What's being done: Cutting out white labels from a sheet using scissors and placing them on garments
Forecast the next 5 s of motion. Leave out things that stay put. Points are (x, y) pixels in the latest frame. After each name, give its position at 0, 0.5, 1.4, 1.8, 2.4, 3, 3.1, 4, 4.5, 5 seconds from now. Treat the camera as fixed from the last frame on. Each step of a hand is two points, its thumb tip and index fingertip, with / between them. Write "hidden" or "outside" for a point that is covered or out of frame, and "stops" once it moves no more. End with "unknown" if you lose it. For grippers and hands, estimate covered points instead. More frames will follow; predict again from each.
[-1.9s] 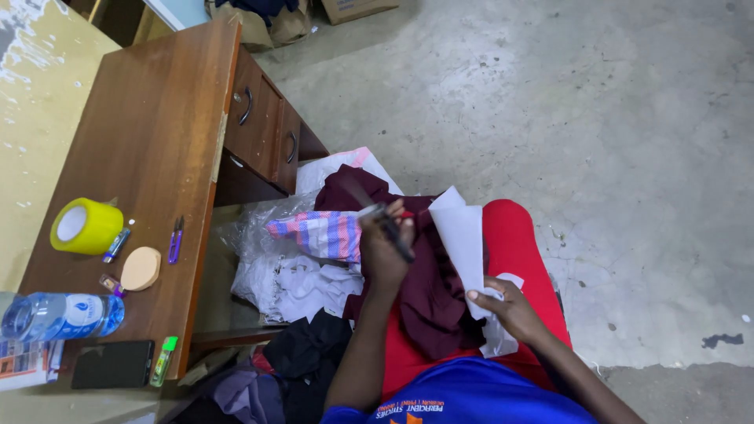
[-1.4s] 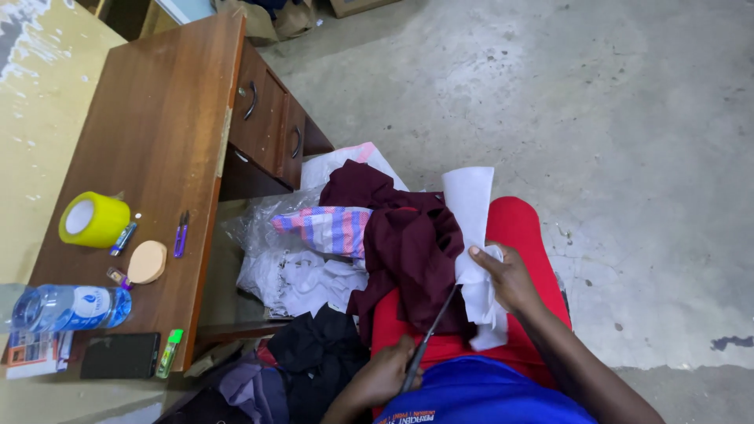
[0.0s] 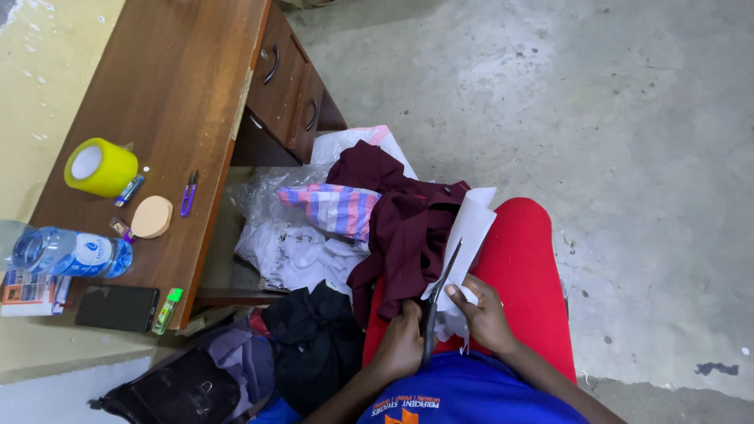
large black-handled scissors: (436, 294) (419, 288) (429, 306) (426, 305) (402, 299) (414, 324) (411, 323) (415, 321) (426, 303) (424, 272)
white backing sheet: (463, 259) (479, 280) (476, 273) (464, 280) (474, 283) (482, 272) (477, 274) (466, 283) (460, 297) (433, 305)
left hand: (435, 335)/(420, 320) (386, 317)/(383, 303) (412, 353)/(404, 339) (414, 350)/(404, 334) (379, 312)/(379, 305) (394, 360)/(385, 349) (386, 366)/(382, 355) (406, 367)/(394, 353) (422, 347)/(416, 335) (415, 298)/(404, 296)
right hand: (448, 286)/(440, 285) (503, 268)/(479, 264) (476, 290)/(469, 284) (458, 308)/(453, 299) (494, 279)/(467, 273) (481, 270)/(482, 266) (475, 274)/(474, 274) (456, 303)/(454, 300) (451, 325)/(468, 336) (435, 318)/(435, 322)

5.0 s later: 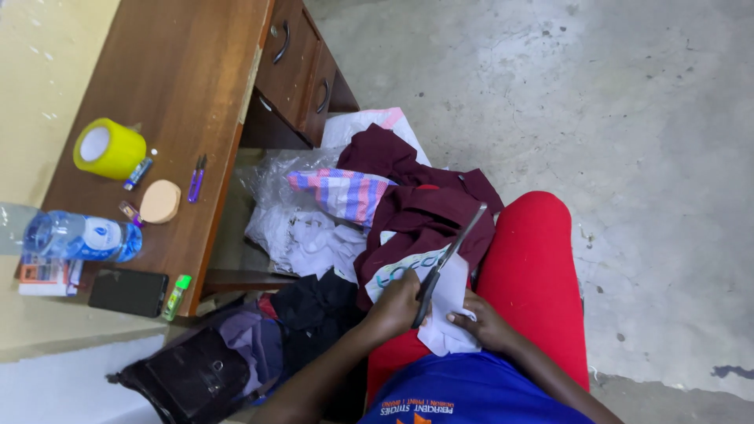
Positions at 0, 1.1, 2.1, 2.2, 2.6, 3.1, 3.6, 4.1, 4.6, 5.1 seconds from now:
large black-handled scissors: (437, 269) (348, 227) (475, 254) (480, 267) (486, 257) (487, 239) (503, 244) (518, 194) (505, 175) (550, 173)
white backing sheet: (445, 302) (420, 253) (529, 275) (529, 277) (527, 280) (539, 296) (535, 269) (535, 282) (548, 291) (542, 305)
maroon garment: (422, 214) (431, 214) (449, 231) (449, 229) (446, 235) (453, 237) (464, 234) (459, 232) (465, 238) (469, 235)
left hand: (427, 295)/(416, 292) (373, 249)/(357, 235) (483, 295)/(469, 279) (486, 298)/(472, 279) (485, 292)/(467, 277) (493, 274)/(471, 262) (506, 278)/(481, 265) (521, 226)/(493, 208) (515, 211)/(502, 188) (538, 202)/(522, 181)
right hand: (447, 316)/(446, 318) (451, 233)/(458, 235) (542, 317)/(548, 307) (527, 313)/(540, 309) (513, 309)/(528, 308) (546, 322)/(541, 322) (522, 315)/(532, 299) (540, 319)/(533, 305) (557, 323)/(547, 315) (545, 310)/(543, 306)

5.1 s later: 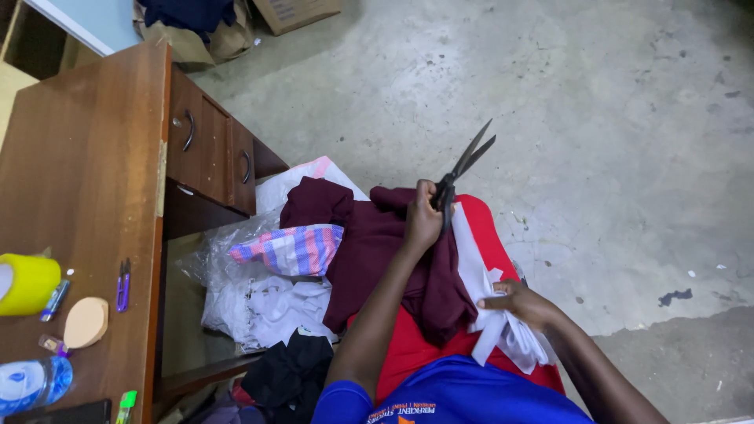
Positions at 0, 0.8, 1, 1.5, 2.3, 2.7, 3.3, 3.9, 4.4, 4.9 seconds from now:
large black-handled scissors: (452, 178) (376, 393) (377, 391) (373, 381) (381, 370) (380, 356) (376, 337) (364, 308) (336, 290) (366, 285)
white backing sheet: (487, 294) (445, 294) (443, 299) (429, 303) (417, 318) (410, 327) (412, 318) (414, 321) (413, 325) (461, 329)
maroon garment: (395, 253) (381, 248) (379, 249) (375, 250) (370, 253) (366, 254) (366, 249) stops
left hand: (452, 205)/(433, 192) (359, 422)/(358, 422) outside (366, 416)/(357, 413) (384, 397)/(374, 393) (385, 395)/(390, 389) (390, 356)/(381, 360) (379, 338)/(371, 333) (359, 314)/(341, 308) (391, 305)/(376, 290)
right hand: (491, 298)/(489, 295) (437, 285)/(447, 276) (434, 292)/(450, 278) (417, 307)/(421, 297) (399, 338)/(394, 334) (396, 356)/(403, 360) (408, 358)/(425, 353) (422, 358)/(422, 350) (426, 335)/(423, 338) (458, 315)/(463, 317)

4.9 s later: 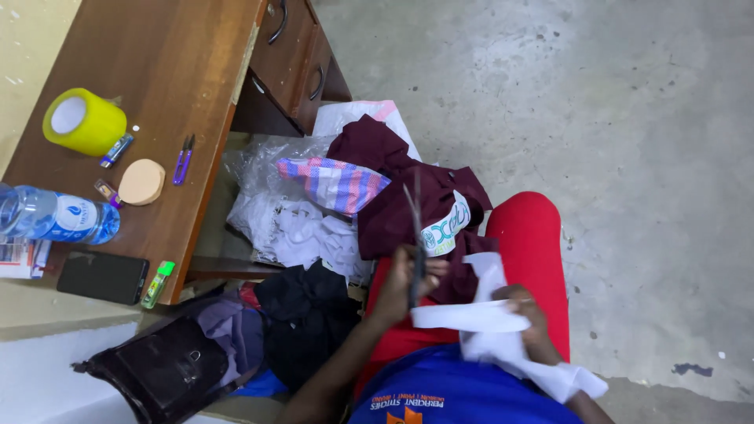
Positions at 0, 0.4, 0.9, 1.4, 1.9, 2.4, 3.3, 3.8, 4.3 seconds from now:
large black-handled scissors: (418, 246) (460, 322) (458, 242) (453, 214) (413, 222) (446, 237) (451, 237) (487, 262) (507, 252)
white backing sheet: (492, 323) (502, 293) (504, 255) (558, 252) (509, 276) (498, 280) (505, 288) (514, 307) (500, 304)
left hand: (438, 275)/(425, 255) (481, 331)/(486, 294) (493, 290)/(504, 280) (484, 249)/(470, 229) (437, 251)/(412, 226) (479, 276)/(465, 244) (483, 279)/(473, 267) (516, 314)/(504, 279) (499, 270)/(502, 252)
right hand: (496, 309)/(498, 312) (536, 290)/(543, 279) (494, 291)/(488, 272) (550, 262)/(565, 259) (535, 289)/(534, 269) (508, 265)/(514, 282) (525, 277)/(530, 283) (544, 250)/(530, 270) (517, 258)/(499, 243)

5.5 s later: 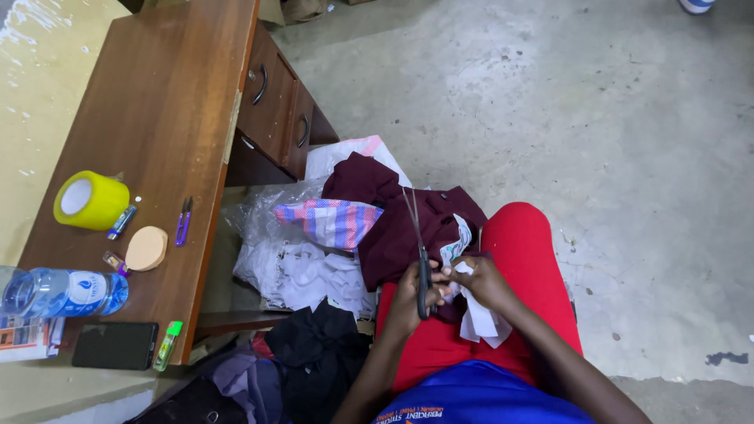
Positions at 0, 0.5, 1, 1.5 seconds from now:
large black-handled scissors: (422, 252) (436, 324) (435, 321) (443, 293)
white backing sheet: (478, 309) (488, 285) (485, 283) (480, 292)
left hand: (444, 294)/(436, 265) (433, 368)/(442, 346) (441, 358)/(436, 342) (448, 326)/(442, 317)
right hand: (447, 273)/(447, 268) (461, 253)/(463, 252) (464, 246)/(469, 246) (455, 264)/(454, 267)

